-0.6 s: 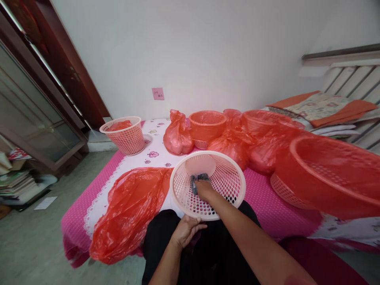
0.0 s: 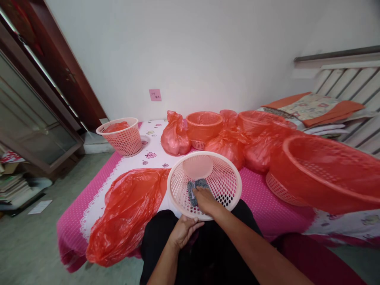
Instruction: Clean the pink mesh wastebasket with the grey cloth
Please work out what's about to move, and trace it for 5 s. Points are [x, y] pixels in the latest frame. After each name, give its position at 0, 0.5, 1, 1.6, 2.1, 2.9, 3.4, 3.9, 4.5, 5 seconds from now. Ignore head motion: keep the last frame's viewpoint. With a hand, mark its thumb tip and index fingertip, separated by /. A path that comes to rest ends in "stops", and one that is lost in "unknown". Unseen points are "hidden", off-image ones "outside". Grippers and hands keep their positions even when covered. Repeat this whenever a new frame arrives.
grey cloth: [195, 190] [194, 194] [196, 201] [197, 206] [195, 207] [191, 203] [197, 189] [206, 181] [199, 170] [196, 176]
left hand: [199, 217]/[196, 202] [198, 219]/[196, 203] [198, 219]/[195, 203] [199, 219]/[198, 208] [200, 219]/[199, 211] [199, 220]/[199, 212] [198, 217]/[195, 209] [199, 215]/[200, 211] stops
right hand: [201, 200]/[193, 190] [202, 207]/[194, 197] [196, 202]/[194, 201] [193, 201]/[192, 199] [191, 200]/[191, 199] [191, 193]/[187, 193] [203, 180]/[199, 179] [204, 181]/[204, 174] [200, 177]/[197, 173] [195, 185]/[193, 179]

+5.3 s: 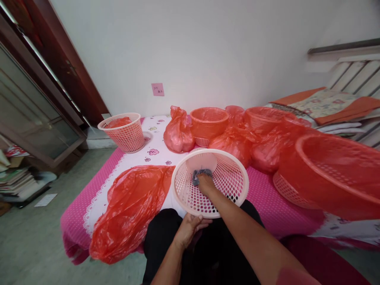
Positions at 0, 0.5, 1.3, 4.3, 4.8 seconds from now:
grey cloth: [200, 175] [198, 179] [200, 192] hidden [200, 187]
left hand: [204, 215]/[206, 210] [204, 216]/[206, 210] [204, 216]/[207, 212] [202, 214]/[205, 209] [200, 212]/[198, 208]
right hand: [200, 183]/[197, 179] [198, 185]/[198, 184] [198, 195]/[199, 197] unknown

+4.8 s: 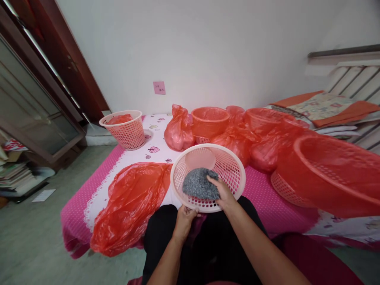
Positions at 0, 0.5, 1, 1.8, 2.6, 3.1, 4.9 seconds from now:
grey cloth: [200, 184] [200, 163] [198, 173] [197, 183] [197, 205] [198, 210] [205, 212]
left hand: [200, 208]/[197, 204] [200, 208]/[197, 203] [202, 211]/[201, 205] [203, 213]/[201, 204] [204, 216]/[202, 204] [206, 213]/[203, 202] unknown
right hand: [206, 176]/[204, 174] [203, 171]/[199, 164] [200, 182]/[195, 175] [202, 191]/[194, 187] [197, 208]/[192, 207] [192, 210]/[187, 205] [211, 202]/[201, 198]

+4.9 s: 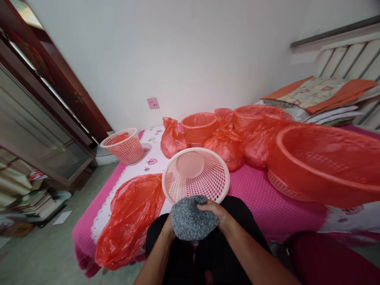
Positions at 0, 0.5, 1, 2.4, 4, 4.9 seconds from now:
pink mesh wastebasket: hidden [191, 187] [195, 190] [201, 178] stops
grey cloth: [193, 219] [193, 227] [224, 231] hidden [192, 187] [199, 198]
right hand: [197, 208]/[191, 205] [195, 217]/[190, 213] [227, 217]/[221, 215] unknown

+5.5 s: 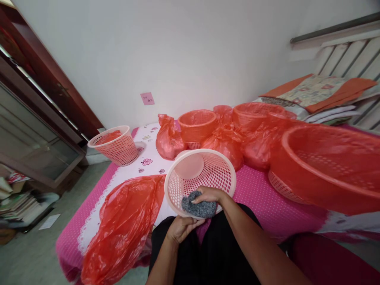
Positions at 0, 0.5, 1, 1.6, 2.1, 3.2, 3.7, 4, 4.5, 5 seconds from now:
grey cloth: [198, 206] [196, 208] [193, 196] [189, 211] [192, 190] [192, 175] [186, 179] [186, 182] [188, 185] [190, 167]
left hand: [197, 223]/[197, 211] [198, 222]/[196, 201] [195, 216]/[195, 207] unknown
right hand: [192, 204]/[191, 204] [191, 206]/[190, 207] [199, 180]/[193, 181] [190, 196]/[188, 196] [197, 180]/[192, 180] [192, 187]/[189, 177] [189, 183]/[185, 179] [189, 186]/[185, 185] [187, 187]/[185, 179] [191, 169]/[188, 164]

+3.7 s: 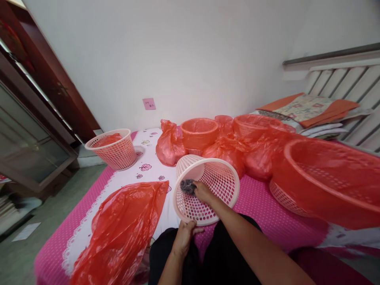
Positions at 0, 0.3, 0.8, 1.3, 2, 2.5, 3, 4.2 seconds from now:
grey cloth: [188, 187] [188, 190] [189, 193] [192, 174] [190, 179] [188, 182] [190, 189] [197, 202]
left hand: [199, 220]/[197, 213] [198, 220]/[196, 215] [198, 221]/[197, 216] [198, 220]/[197, 217] [196, 218]/[195, 213] [197, 219]/[197, 212] [196, 220]/[195, 213] [198, 229]/[197, 210]
right hand: [191, 191]/[187, 187] [191, 195]/[187, 193] [189, 196]/[186, 187] [193, 176]/[190, 171] [193, 186]/[187, 181] [189, 188]/[188, 188] [192, 196]/[189, 195] [199, 210]/[196, 207]

